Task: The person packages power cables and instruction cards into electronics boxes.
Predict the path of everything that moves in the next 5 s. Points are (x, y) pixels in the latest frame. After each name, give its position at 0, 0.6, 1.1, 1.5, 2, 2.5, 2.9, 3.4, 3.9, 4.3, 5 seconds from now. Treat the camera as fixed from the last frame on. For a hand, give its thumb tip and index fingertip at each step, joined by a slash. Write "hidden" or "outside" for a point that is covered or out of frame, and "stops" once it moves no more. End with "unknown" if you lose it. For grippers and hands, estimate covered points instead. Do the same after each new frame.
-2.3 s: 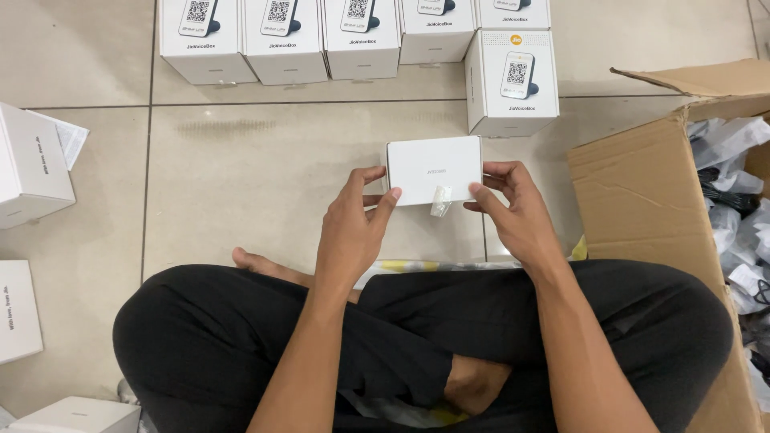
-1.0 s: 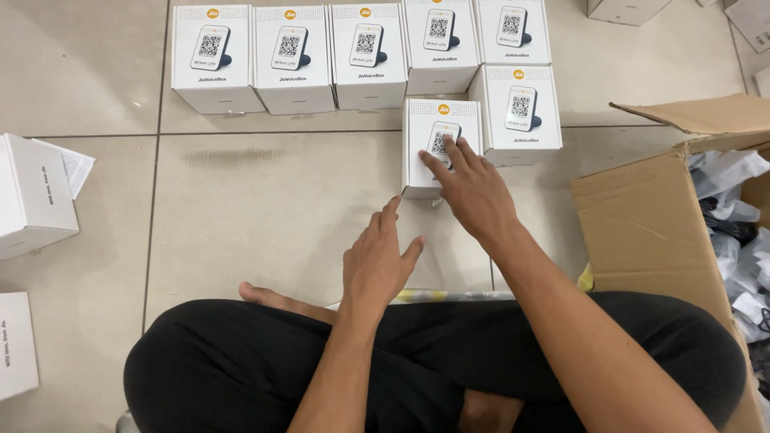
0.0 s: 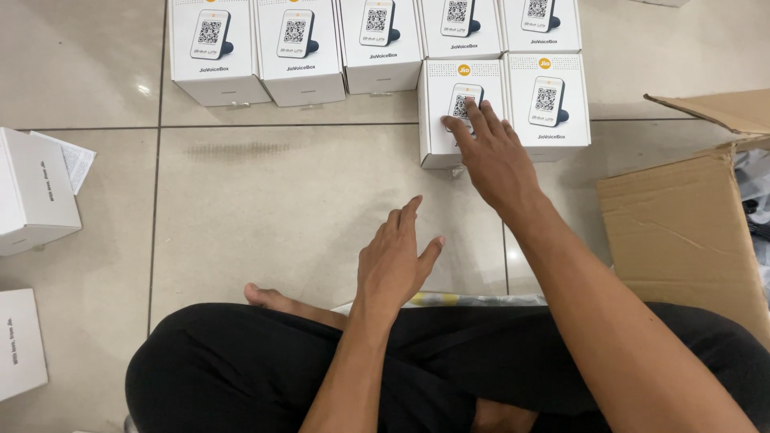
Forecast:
white JioVoiceBox box: hidden hidden hidden outside outside outside outside (308, 239) (427, 220) (427, 213) (429, 203)
left hand: (441, 241)/(414, 198) (441, 232)/(416, 193) (427, 228)/(406, 195) (222, 305)/(180, 247) outside outside outside outside (388, 248)/(368, 217) (386, 249)/(364, 227) (389, 263)/(374, 239)
right hand: (470, 147)/(449, 119) (460, 175)/(467, 119) (454, 217)/(462, 190) (292, 264)/(301, 218) outside outside outside (385, 327)/(373, 289) (470, 245)/(472, 243) (461, 254)/(486, 231) (456, 258)/(475, 250)

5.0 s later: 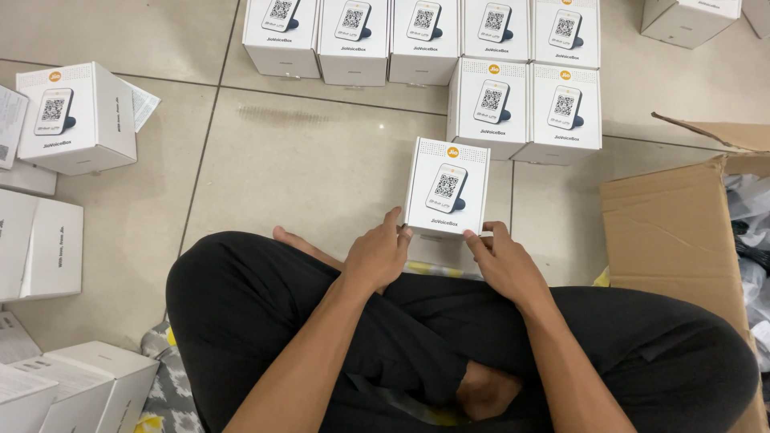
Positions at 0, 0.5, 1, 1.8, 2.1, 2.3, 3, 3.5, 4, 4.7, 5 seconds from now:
white JioVoiceBox box: (446, 190) (446, 186) (452, 188) (458, 193) (460, 193) (464, 198) (460, 203) (461, 211) stops
left hand: (406, 230)/(394, 211) (410, 219)/(405, 212) (413, 195)/(402, 200) (404, 184)/(398, 204) (416, 210)/(405, 207) (418, 221)/(404, 208) (422, 237)/(410, 219) (428, 227)/(410, 206) (451, 230)/(431, 191) (724, 312)/(713, 251) outside
right hand: (468, 233)/(485, 233) (455, 240)/(480, 216) (458, 245)/(477, 192) (486, 261)/(477, 228) (511, 235)/(508, 220) (536, 221)/(534, 210) (563, 71)/(605, 59) (524, 211)/(525, 204) (507, 233)/(513, 221) outside outside

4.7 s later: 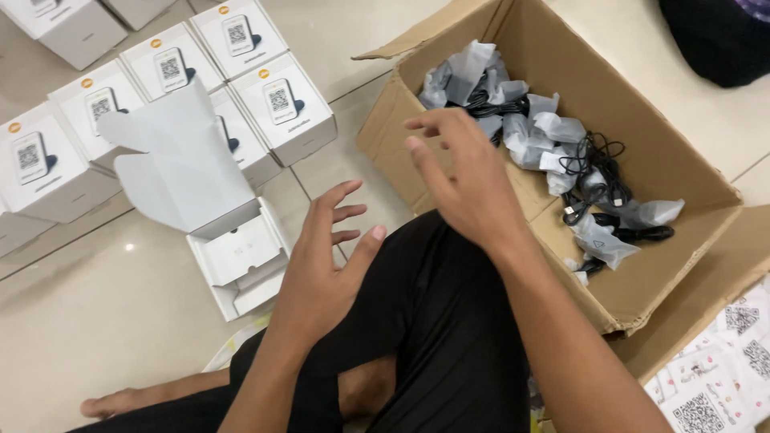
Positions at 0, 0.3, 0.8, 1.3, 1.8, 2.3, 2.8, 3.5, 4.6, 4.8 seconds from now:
coiled black cable: hidden hidden hidden hidden hidden hidden (501, 185) (282, 226) (180, 296) (171, 300)
power adapter in translucent wrap: (472, 66) (472, 66) (469, 59) (482, 78) (484, 119) (491, 149) (501, 163) (353, 194) (264, 221) (243, 235)
left hand: (381, 229)/(357, 182) (481, 138)/(481, 113) (463, 114)/(446, 83) (460, 109)/(443, 78) (466, 114)/(449, 84) (463, 126)/(448, 89) (455, 127)/(441, 95) (291, 219)/(327, 190) (241, 303)/(247, 287) (258, 294)/(244, 298)
right hand: (415, 144)/(415, 127) (506, 124)/(503, 119) (459, 73)/(475, 70) (479, 87)/(487, 76) (483, 136)/(481, 112) (475, 163)/(492, 151) (488, 179)/(496, 179) (324, 201)/(307, 172) (246, 209)/(256, 209) (229, 238)/(232, 218)

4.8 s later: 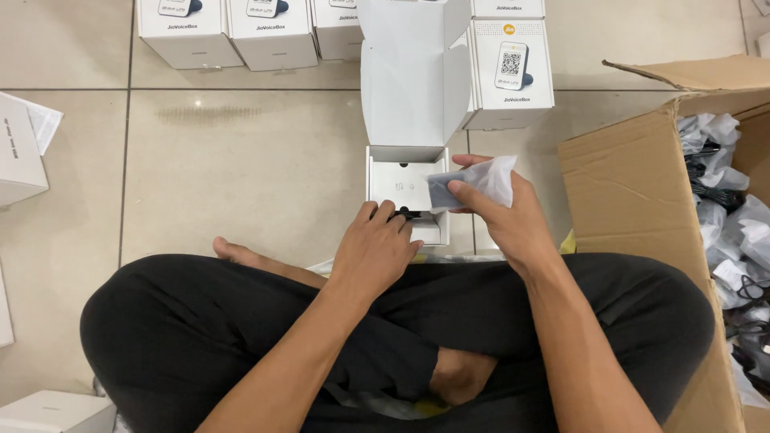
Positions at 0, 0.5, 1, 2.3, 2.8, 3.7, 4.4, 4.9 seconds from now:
coiled black cable: (407, 214) (375, 200) (375, 200) (375, 200) (375, 200) hidden hidden hidden
power adapter in translucent wrap: (469, 186) (433, 210) (395, 203) (410, 198) hidden hidden hidden hidden
left hand: (417, 240)/(399, 234) (371, 200)/(380, 181) (372, 199)/(378, 179) (374, 209)/(370, 169) (359, 216)/(347, 173) (355, 222)/(367, 168) (360, 221)/(364, 168) (368, 217)/(367, 169)
right hand: (456, 182)/(455, 163) (428, 221)/(436, 200) (415, 224)/(409, 210) (420, 216)/(423, 173) (408, 218)/(390, 170) (407, 195)/(406, 173) (408, 198)/(411, 162) (407, 198)/(411, 166)

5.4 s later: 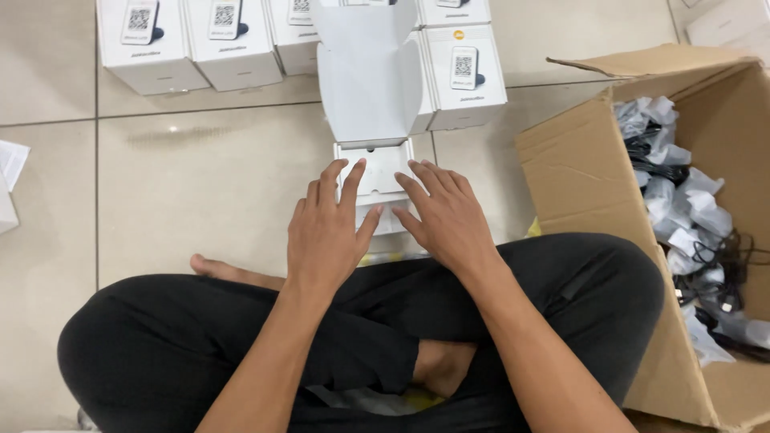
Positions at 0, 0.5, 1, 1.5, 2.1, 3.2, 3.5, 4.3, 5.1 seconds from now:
QR code instruction card: hidden outside outside outside outside (491, 249) (381, 187) (378, 178) (364, 177)
left hand: (375, 211)/(355, 162) (592, 296)/(593, 244) outside outside outside (468, 269)/(468, 248) (370, 202)/(318, 158) (386, 239)/(365, 195) (343, 119)/(311, 100)
right hand: (396, 210)/(399, 172) (669, 311)/(699, 267) outside outside outside (552, 284)/(540, 264) (418, 204)/(418, 187) (401, 203)/(407, 183) (434, 122)/(449, 99)

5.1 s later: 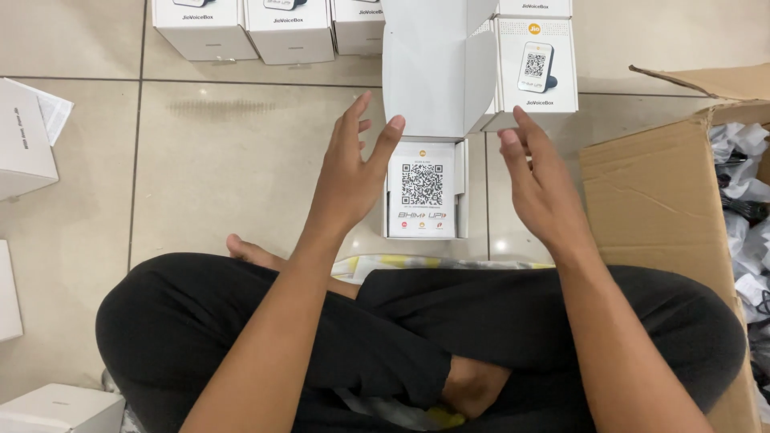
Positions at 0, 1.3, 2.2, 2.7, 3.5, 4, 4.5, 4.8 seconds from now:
white JioVoiceBox box: (426, 183) (423, 195) (446, 220) (434, 205) (419, 199) (419, 197) (423, 189) (426, 191)
left hand: (403, 126)/(368, 97) (374, 110)/(376, 101) (423, 206)/(404, 169) (418, 227)/(375, 174) (406, 234)/(355, 200) (396, 225)/(380, 239) (392, 227)/(373, 230) (402, 204)/(374, 210)
right hand: (501, 140)/(518, 113) (495, 129)/(477, 140) (539, 176)/(477, 170) (452, 234)/(474, 178) (432, 244)/(460, 211) (433, 237)/(446, 241) (441, 232)/(451, 222) (454, 216)/(463, 212)

